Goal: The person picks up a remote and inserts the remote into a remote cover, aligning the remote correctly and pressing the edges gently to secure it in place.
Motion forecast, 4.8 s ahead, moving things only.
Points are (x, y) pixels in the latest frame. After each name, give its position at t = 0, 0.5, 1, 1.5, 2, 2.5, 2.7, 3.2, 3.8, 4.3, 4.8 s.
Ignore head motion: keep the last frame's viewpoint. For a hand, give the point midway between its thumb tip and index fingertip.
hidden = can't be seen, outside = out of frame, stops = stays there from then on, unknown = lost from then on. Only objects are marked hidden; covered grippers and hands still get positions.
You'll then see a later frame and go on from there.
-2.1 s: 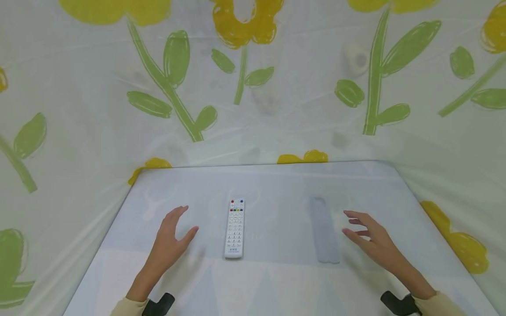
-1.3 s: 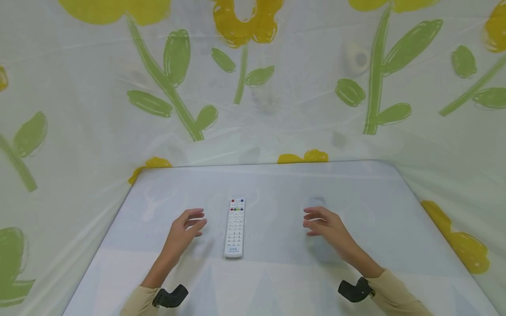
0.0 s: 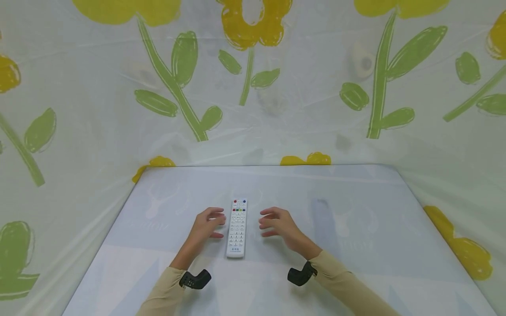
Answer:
white remote control: (237, 227) (237, 227) (236, 227) (236, 225) (235, 220) (237, 217) (238, 215) (240, 212) (248, 208) (252, 207) (257, 204)
left hand: (222, 214) (227, 214) (229, 217) (228, 217) (227, 214) (228, 212) (228, 212) (231, 211) (238, 209) (242, 208) (247, 206)
right hand: (259, 218) (249, 217) (242, 223) (240, 220) (240, 213) (242, 210) (242, 208) (245, 204) (253, 203) (256, 203) (259, 202)

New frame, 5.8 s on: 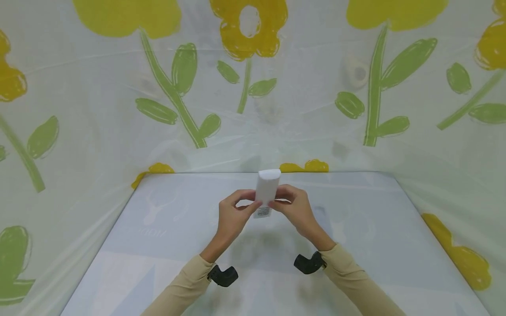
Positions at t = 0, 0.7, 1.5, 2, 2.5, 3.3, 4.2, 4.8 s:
white remote control: (266, 194) (275, 191) (287, 188) (296, 185) (303, 183) (316, 182) (322, 184) (325, 188)
left hand: (258, 199) (268, 191) (279, 187) (288, 184) (296, 181) (309, 179) (315, 181) (318, 185)
right hand: (268, 198) (279, 192) (292, 188) (301, 184) (309, 182) (321, 180) (327, 182) (330, 186)

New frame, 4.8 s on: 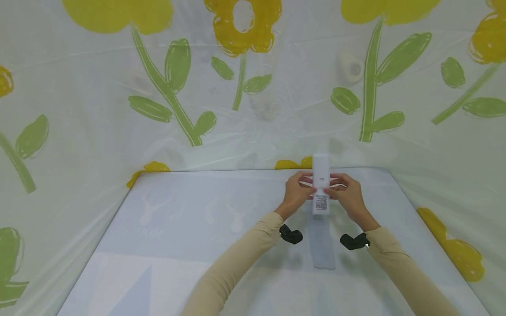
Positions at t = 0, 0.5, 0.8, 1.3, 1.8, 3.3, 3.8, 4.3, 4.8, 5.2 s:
white remote control: (321, 184) (321, 188) (320, 191) (318, 192) (315, 192) (311, 193) (311, 193) (313, 195) (315, 191) (317, 186)
left hand: (314, 182) (314, 186) (313, 189) (309, 197) (311, 203) (306, 204) (306, 203) (307, 206) (306, 204) (306, 199)
right hand: (326, 182) (326, 186) (325, 189) (323, 191) (320, 192) (319, 222) (321, 221) (318, 200) (319, 192) (322, 187)

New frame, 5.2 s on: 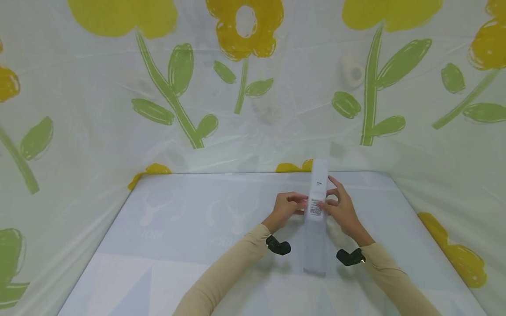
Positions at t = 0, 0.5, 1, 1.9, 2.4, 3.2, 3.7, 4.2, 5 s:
white remote control: (318, 190) (316, 187) (313, 183) (304, 180) (302, 179) (287, 180) (281, 180) (279, 180) (274, 181)
translucent remote cover: (315, 240) (311, 233) (308, 230) (297, 228) (294, 227) (284, 226) (278, 226) (277, 226) (272, 227)
left hand: (306, 202) (306, 197) (304, 187) (294, 184) (291, 183) (278, 183) (272, 184) (269, 183) (264, 183)
right hand: (323, 190) (321, 187) (318, 182) (308, 187) (305, 186) (292, 183) (287, 182) (284, 182) (279, 182)

